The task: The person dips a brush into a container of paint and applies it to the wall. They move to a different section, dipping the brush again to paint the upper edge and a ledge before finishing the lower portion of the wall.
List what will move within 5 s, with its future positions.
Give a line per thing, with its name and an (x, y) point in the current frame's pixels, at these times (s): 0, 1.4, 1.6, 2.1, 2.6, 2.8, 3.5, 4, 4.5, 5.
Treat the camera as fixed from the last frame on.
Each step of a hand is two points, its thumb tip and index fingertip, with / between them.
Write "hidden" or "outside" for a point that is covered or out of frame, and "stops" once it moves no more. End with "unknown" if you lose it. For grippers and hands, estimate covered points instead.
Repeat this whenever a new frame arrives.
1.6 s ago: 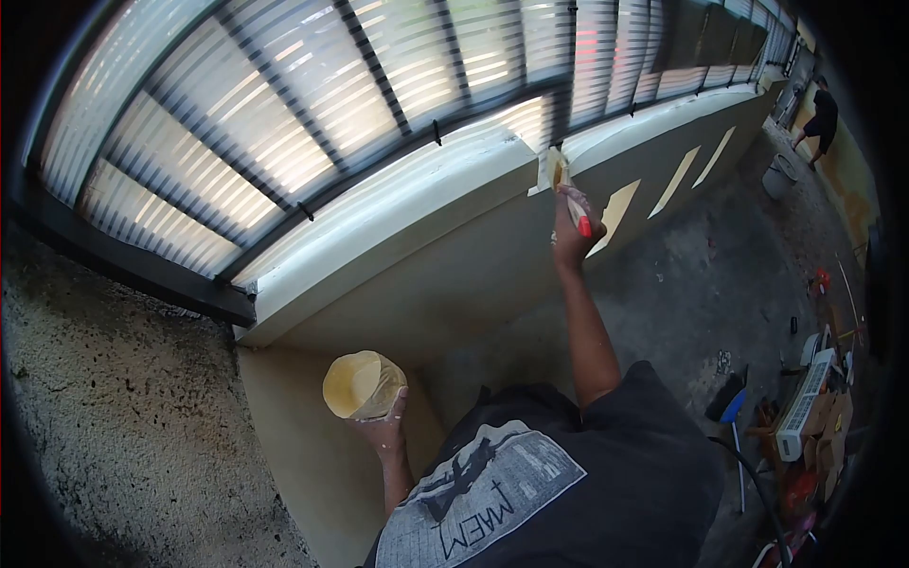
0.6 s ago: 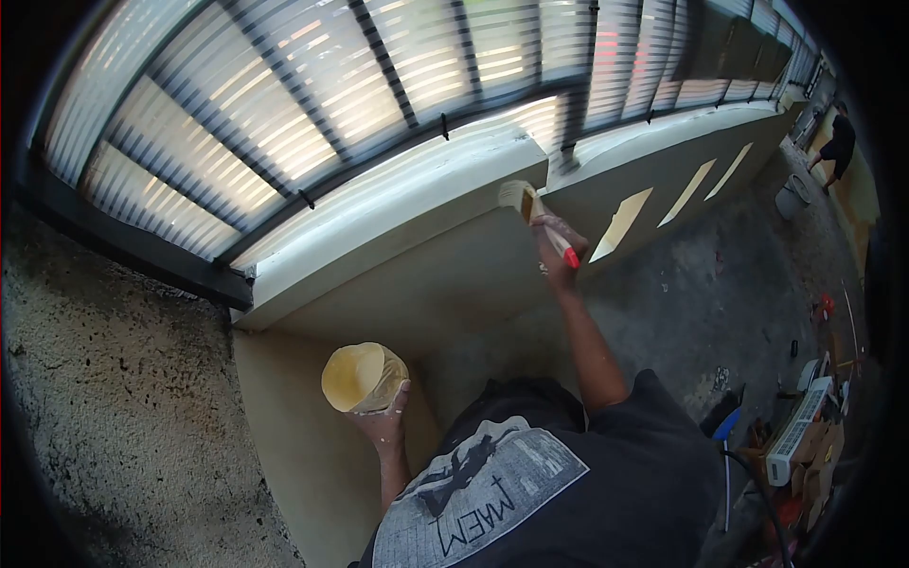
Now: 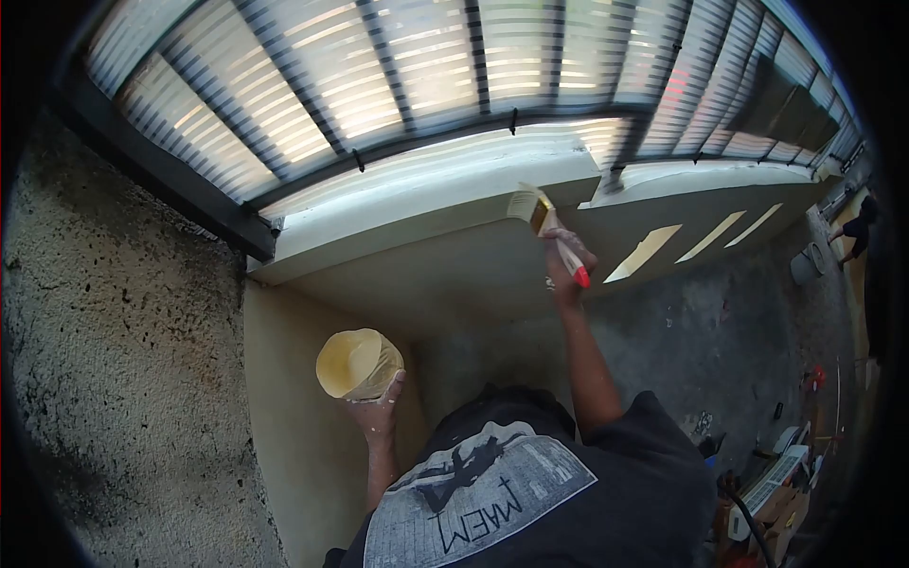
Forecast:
paintbrush with red-tipped wooden handle: (550, 231) (477, 257) (500, 249) (347, 318) (412, 390) (447, 412) (624, 495) (733, 425) (795, 382) (827, 372)
cut plastic container of cream paint: (359, 365) (303, 408) (297, 413) (315, 450) (430, 512) (463, 539) outside (656, 525) (749, 451) (790, 402)
left hand: (399, 374)/(353, 358) (336, 416)/(292, 404) (331, 419)/(283, 409) (347, 455)/(294, 453) (454, 498)/(405, 528) (493, 521)/(444, 553) outside (685, 514)/(646, 522) (765, 448)/(746, 441) (796, 414)/(786, 392)
right hand: (546, 242)/(546, 239) (480, 261)/(476, 256) (484, 255)/(480, 249) (342, 313)/(342, 302) (398, 382)/(396, 392) (435, 403)/(433, 411) (622, 491)/(622, 489) (743, 412)/(731, 419) (801, 379)/(796, 374) (834, 366)/(828, 362)

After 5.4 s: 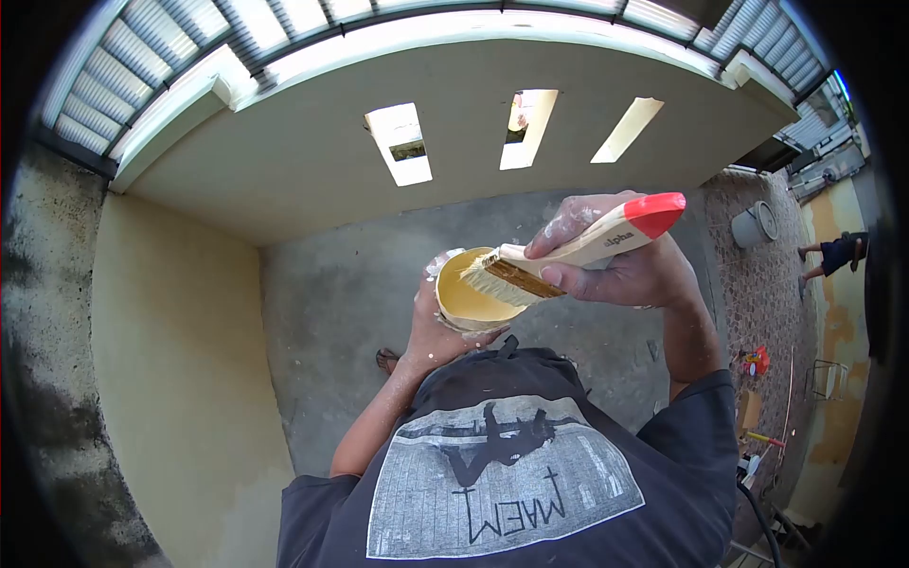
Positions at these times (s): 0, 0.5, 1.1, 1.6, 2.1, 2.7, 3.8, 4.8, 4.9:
paintbrush with red-tipped wooden handle: (554, 261) (455, 307) (435, 306) (436, 309) (435, 317) (461, 285) (404, 266) (163, 360) (157, 359)
cut plastic container of cream paint: (473, 291) (443, 313) (426, 320) (425, 318) (435, 321) (427, 320) (354, 321) (177, 390) (171, 390)
left hand: (507, 325)/(470, 258) (472, 341)/(417, 283) (460, 344)/(398, 295) (457, 344)/(398, 295) (466, 348)/(410, 296) (470, 338)/(410, 288) (396, 332)/(333, 303) (193, 383)/(167, 386) (185, 381)/(163, 387)
right hand: (554, 268)/(547, 245) (456, 318)/(443, 307) (433, 318)/(423, 308) (435, 321)/(425, 309) (441, 333)/(431, 320) (464, 278)/(459, 266) (405, 252)/(409, 246) (159, 355)/(163, 346) (152, 354)/(157, 345)

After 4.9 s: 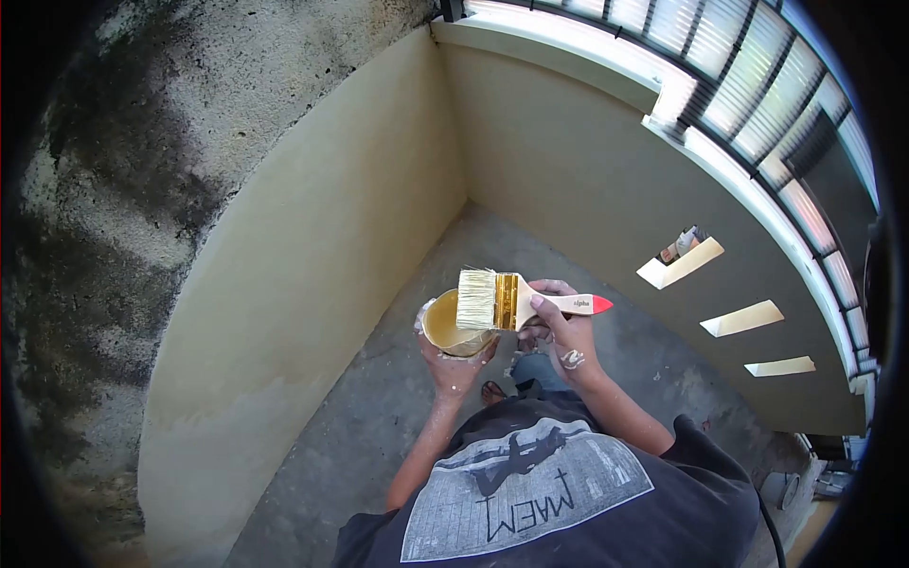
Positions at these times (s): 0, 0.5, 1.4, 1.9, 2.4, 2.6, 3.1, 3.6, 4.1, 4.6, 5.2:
paintbrush with red-tipped wooden handle: (523, 302) (491, 192) (513, 81) (483, 67) (476, 68) (479, 69) (486, 69) (437, 50) (529, 67) (478, 46) (568, 74)
cut plastic container of cream paint: (454, 324) (432, 223) (472, 103) (448, 88) (446, 92) (445, 91) (435, 95) (406, 102) (421, 97) (403, 104) (423, 96)
left hand: (496, 337)/(441, 309) (470, 235)/(424, 209) (491, 120)/(466, 91) (465, 103)/(444, 78) (461, 104)/(442, 85) (459, 103)/(439, 85) (448, 107)/(425, 89) (424, 111)/(399, 98) (435, 107)/(419, 93) (420, 114)/(400, 101) (436, 105)/(419, 95)
right hand: (537, 298)/(532, 286) (505, 187)/(502, 183) (544, 72)/(531, 87) (501, 63)/(505, 70) (478, 71)/(490, 67) (481, 73)/(492, 67) (486, 74)/(493, 77) (439, 54)/(443, 59) (518, 70)/(532, 75) (466, 50)/(484, 48) (560, 77)/(572, 79)

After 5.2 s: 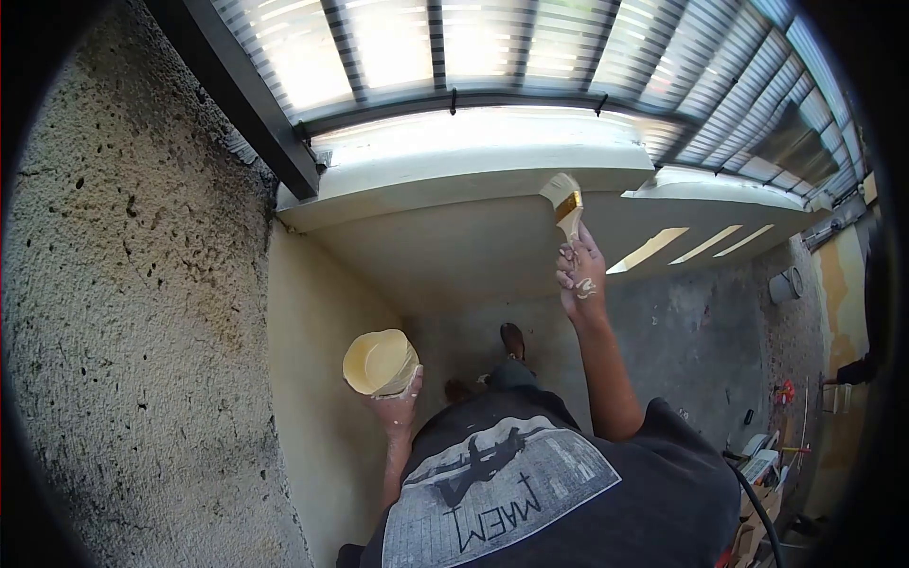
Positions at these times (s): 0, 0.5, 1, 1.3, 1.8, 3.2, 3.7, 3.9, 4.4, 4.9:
paintbrush with red-tipped wooden handle: (570, 219) (509, 304) (442, 373) (422, 380) (453, 373) (480, 346) (474, 352) (468, 347) (464, 338) (474, 343)
cut plastic container of cream paint: (381, 364) (418, 354) (442, 363) (434, 371) (442, 365) (446, 364) (436, 369) (438, 366) (436, 366) (442, 359)
left hand: (418, 371)/(369, 359) (447, 367)/(387, 336) (469, 380)/(420, 342) (473, 385)/(423, 344) (468, 383)/(418, 347) (467, 376)/(416, 347) (465, 378)/(416, 351) (464, 375)/(416, 349) (464, 372)/(413, 347) (468, 369)/(417, 345)
right hand: (572, 237)/(570, 219) (545, 289)/(531, 266) (483, 355)/(495, 356) (464, 364)/(480, 365) (483, 344)/(493, 337) (517, 348)/(513, 326) (503, 345)/(505, 331) (497, 343)/(497, 323) (483, 323)/(495, 309) (487, 343)/(487, 324)

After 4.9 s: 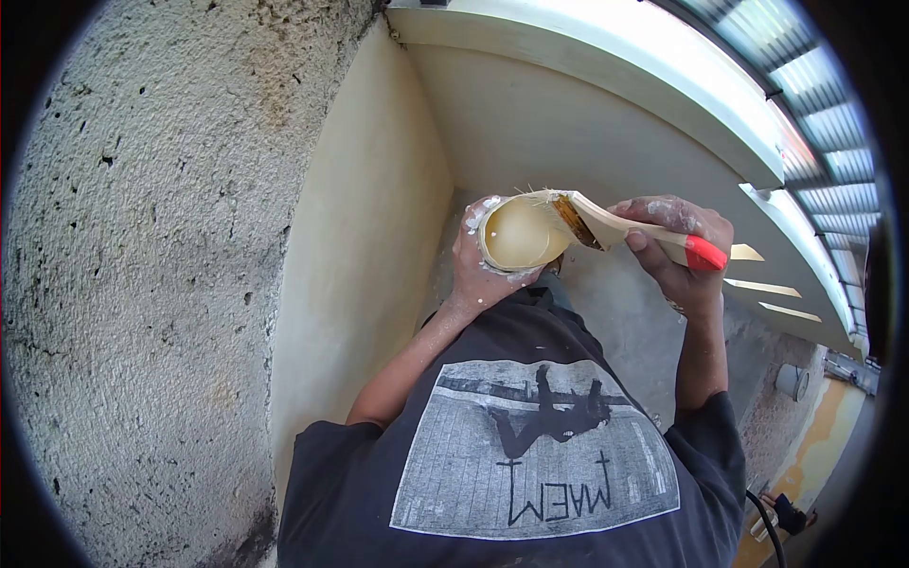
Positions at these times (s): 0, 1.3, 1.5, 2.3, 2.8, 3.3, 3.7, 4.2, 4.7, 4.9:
paintbrush with red-tipped wooden handle: (604, 227) (604, 229) (598, 224) (741, 199) (637, 126) (778, 246) (608, 116) (606, 99) (613, 92) (492, 49)
cut plastic container of cream paint: (521, 234) (506, 212) (500, 205) (506, 202) (500, 193) (486, 196) (447, 202) (432, 211) (428, 213) (420, 220)
left hand: (543, 260)/(502, 205) (539, 245)/(487, 187) (535, 242)/(485, 184) (535, 240)/(484, 176) (533, 231)/(482, 171) (524, 229)/(474, 177) (490, 232)/(437, 192) (474, 234)/(414, 199) (471, 240)/(408, 201) (466, 244)/(401, 208)
right hand: (621, 235)/(628, 213) (630, 223)/(620, 219) (629, 219)/(611, 213) (737, 204)/(742, 206) (636, 146)/(646, 141) (774, 241)/(776, 243) (600, 127)/(607, 123) (603, 112)/(610, 108) (600, 106)/(609, 98) (493, 71)/(497, 61)

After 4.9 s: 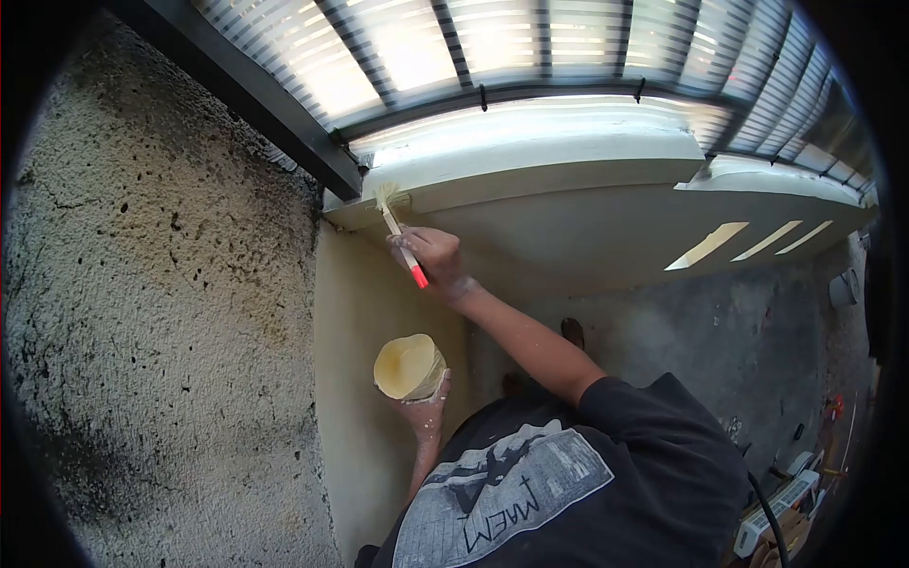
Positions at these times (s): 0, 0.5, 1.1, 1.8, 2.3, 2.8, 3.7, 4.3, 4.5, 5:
paintbrush with red-tipped wooden handle: (396, 230) (632, 204) (405, 253) (542, 219) (357, 254) (357, 256) (553, 216) (544, 236) (500, 248) (616, 228)
cut plastic container of cream paint: (409, 369) (423, 355) (401, 374) (419, 352) (401, 386) (413, 380) (408, 372) (411, 346) stops
left hand: (449, 376)/(393, 364) (455, 365)/(409, 352) (438, 377)/(390, 368) (457, 362)/(397, 347) (438, 388)/(382, 385) (449, 382)/(391, 375) (445, 378)/(390, 367) (453, 354)/(393, 334) stops
right hand: (405, 247)/(403, 238) (625, 210)/(629, 206) (412, 262)/(412, 257) (535, 230)/(541, 226) (365, 267)/(364, 262) (364, 260)/(363, 254) (548, 228)/(554, 223) (542, 239)/(549, 233) (507, 251)/(512, 244) (607, 232)/(611, 230)

